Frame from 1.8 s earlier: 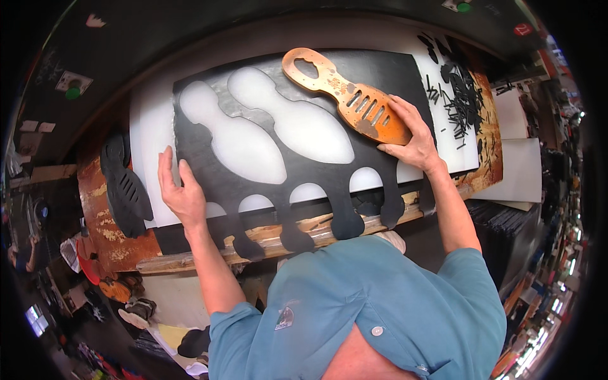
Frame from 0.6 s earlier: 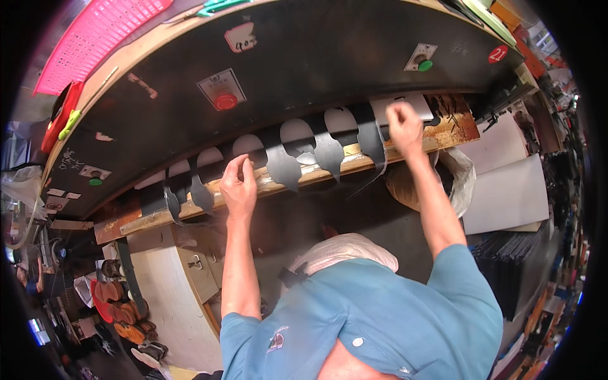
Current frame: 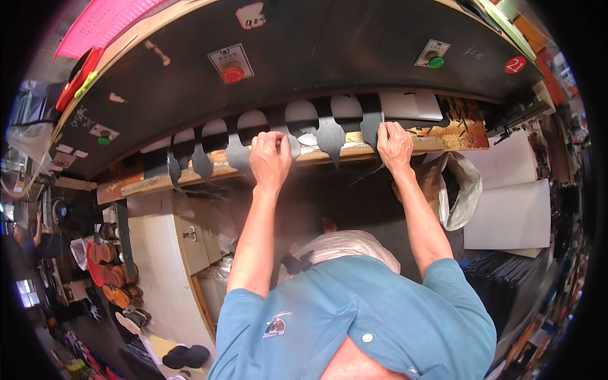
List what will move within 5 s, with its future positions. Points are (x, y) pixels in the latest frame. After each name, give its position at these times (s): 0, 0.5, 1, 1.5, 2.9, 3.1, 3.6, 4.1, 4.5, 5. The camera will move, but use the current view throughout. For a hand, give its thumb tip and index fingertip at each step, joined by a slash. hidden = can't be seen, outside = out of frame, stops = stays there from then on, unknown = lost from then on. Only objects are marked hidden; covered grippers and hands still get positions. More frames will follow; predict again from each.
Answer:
orange sole-shaped cutting die: hidden (318, 101) (312, 150) (325, 159) (442, 174) (440, 165) (376, 171) (388, 171) (381, 160) (377, 160)
black rubber sheet with many cutouts: (277, 122) (277, 122) (277, 122) (277, 122) (277, 122) (277, 122) (277, 122) (277, 122) (277, 122) (292, 219)
black slotted rubber sole: hidden hidden hidden (323, 164) (291, 176) (291, 177) (267, 180) (155, 201) (145, 208) (138, 212)
sliding press table with white board: (299, 128) (286, 147) (306, 196) stops
left hand: (283, 139)/(281, 138) (291, 183)/(288, 184) (271, 158)/(264, 141) (291, 171)/(275, 154) (272, 209)/(276, 196) (273, 209)/(277, 195) (241, 213)/(241, 200) (142, 229)/(138, 225) (136, 237)/(129, 233) (203, 189)/(186, 176)
right hand: (383, 125)/(384, 133) (397, 161)/(397, 159) (339, 190)/(330, 148) (357, 189)/(345, 163) (476, 194)/(448, 162) (462, 176)/(445, 157) (376, 192)/(391, 168) (413, 178)/(424, 161) (383, 201)/(398, 165) (373, 202)/(391, 167)

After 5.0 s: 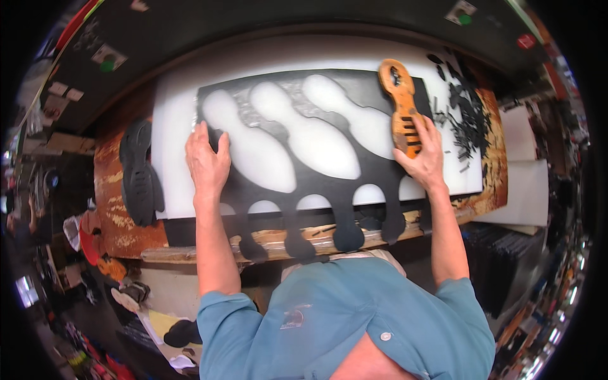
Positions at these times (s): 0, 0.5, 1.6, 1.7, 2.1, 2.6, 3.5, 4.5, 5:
orange sole-shaped cutting die: (404, 109) (393, 123) (394, 135) (394, 135) (394, 135) (394, 135) (447, 133) stops
black rubber sheet with many cutouts: (306, 169) (309, 169) (312, 176) (313, 175) (317, 173) (323, 175) (308, 185) (315, 188) (309, 188)
pile of black rubber scraps: (466, 114) (466, 114) (480, 117) (480, 114) (478, 116) (476, 109) (481, 125) stops
left hand: (217, 137)/(196, 124) (176, 167)/(162, 166) (173, 183)/(164, 181) (174, 183)/(165, 181) (176, 185)/(167, 183) (178, 186)/(170, 184) (178, 248)/(171, 244) (194, 256)/(197, 254) (193, 238)/(198, 231)
right hand: (398, 151)/(416, 118) (387, 158)/(399, 124) (436, 109)/(435, 95) (437, 93)/(440, 81) (440, 73)/(442, 74) (448, 133)/(458, 115) (432, 164)/(443, 143) (449, 94)/(450, 87) (387, 159)/(400, 153)

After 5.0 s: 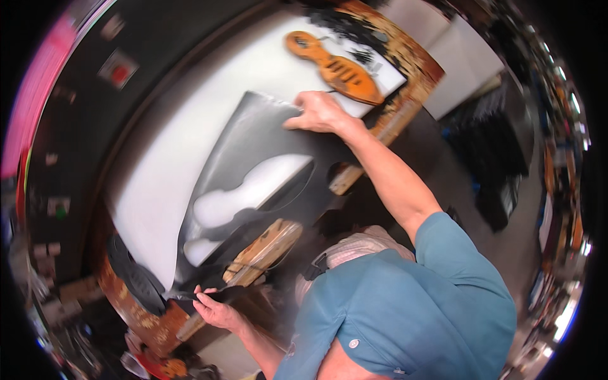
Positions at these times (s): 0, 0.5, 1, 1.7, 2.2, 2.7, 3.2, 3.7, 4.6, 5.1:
black rubber sheet with many cutouts: (261, 195) (389, 199) (497, 201) (526, 286) (438, 270) stops
left hand: (198, 295)/(200, 288) (303, 217)/(303, 204) (474, 172)/(474, 169) (529, 255)/(529, 258) (491, 221)/(487, 216) (478, 196)/(473, 196) (525, 144)/(524, 142) (518, 105)/(519, 100) stops
right hand: (289, 124)/(300, 111) (433, 222)/(430, 219) (499, 244)/(496, 250) (529, 342)/(524, 345) (504, 297)/(501, 300) (462, 269)/(459, 270) (541, 189)/(540, 187) (578, 137)/(578, 135) (528, 96)/(530, 99) (530, 97)/(532, 101)

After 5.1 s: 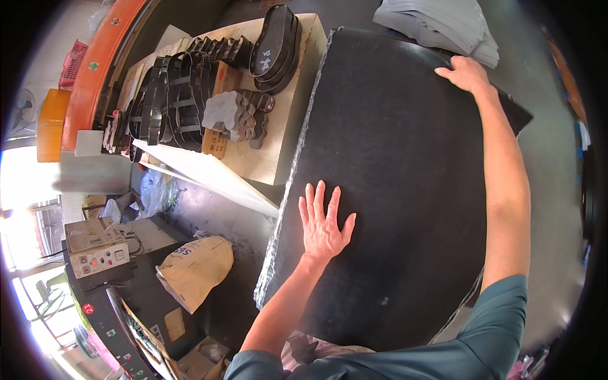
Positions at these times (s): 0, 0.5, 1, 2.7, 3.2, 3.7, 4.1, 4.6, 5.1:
large black rubber sheet: (399, 180) (389, 208) (321, 329) (182, 379) (160, 373) (153, 357) (162, 366) stops
left hand: (352, 215)/(337, 187) (343, 220)/(336, 200) (263, 298)/(263, 294) outside outside outside outside outside (162, 379)/(165, 379)
right hand: (440, 69)/(456, 72) (378, 296)/(391, 300) outside outside (117, 372)/(115, 368) unknown

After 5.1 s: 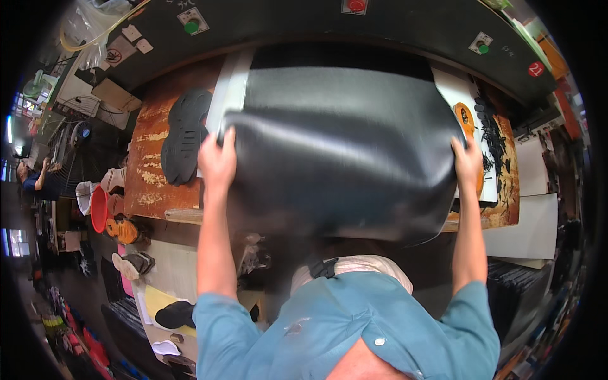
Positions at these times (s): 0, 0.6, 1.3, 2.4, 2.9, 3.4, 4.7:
orange sole-shaped cutting die: (467, 138) (467, 138) (467, 138) (467, 140) (467, 141) (470, 142) (251, 100)
large black rubber sheet: (340, 142) (336, 150) (334, 129) stops
left hand: (232, 130)/(226, 137) (235, 184)/(219, 181) (231, 108)/(222, 108) (196, 142)/(181, 135) (186, 149)/(177, 140) (219, 144)/(213, 138) (240, 144)/(241, 135)
right hand: (452, 137)/(455, 136) (440, 186)/(447, 183) (428, 105)/(437, 111) (463, 169)/(476, 151) (463, 170)/(476, 152) (470, 177)/(478, 152) (257, 139)/(260, 109)

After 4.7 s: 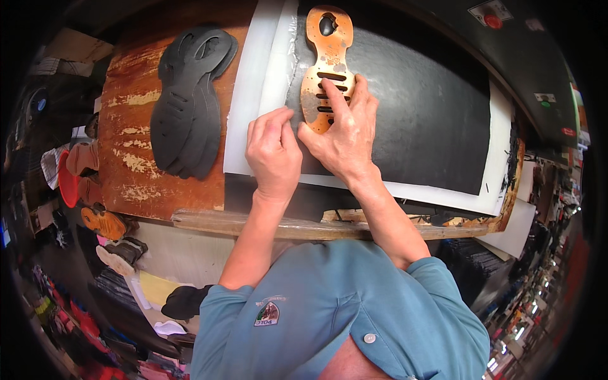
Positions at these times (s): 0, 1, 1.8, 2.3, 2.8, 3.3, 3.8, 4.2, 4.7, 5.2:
orange sole-shaped cutting die: (329, 74) (330, 106) hidden hidden (344, 135) (299, 113) (311, 81) (337, 78) (347, 83) (373, 100)
black slotted rubber sole: hidden hidden hidden hidden hidden hidden (301, 90) (323, 80) (235, 129) (243, 128)
sliding press table with white board: (371, 123) (375, 138) (401, 147) (388, 147) (373, 143) (360, 128) stops
left hand: (284, 124)/(289, 113) (323, 203)/(325, 202) (334, 186)/(327, 180) (344, 187)/(331, 186) (342, 198)/(330, 200) (280, 205)/(279, 192) (270, 146)/(265, 122) (350, 136)/(335, 118) (219, 184)/(226, 171) (221, 159)/(215, 134)
right hand: (312, 122)/(325, 82) (323, 158)/(346, 110) (525, 194)/(517, 193) (468, 194)/(465, 196) (473, 195)/(467, 200) (318, 169)/(341, 117) (313, 126)/(321, 75) (358, 108)/(339, 69) (376, 118)/(347, 74) (364, 158)/(378, 112)

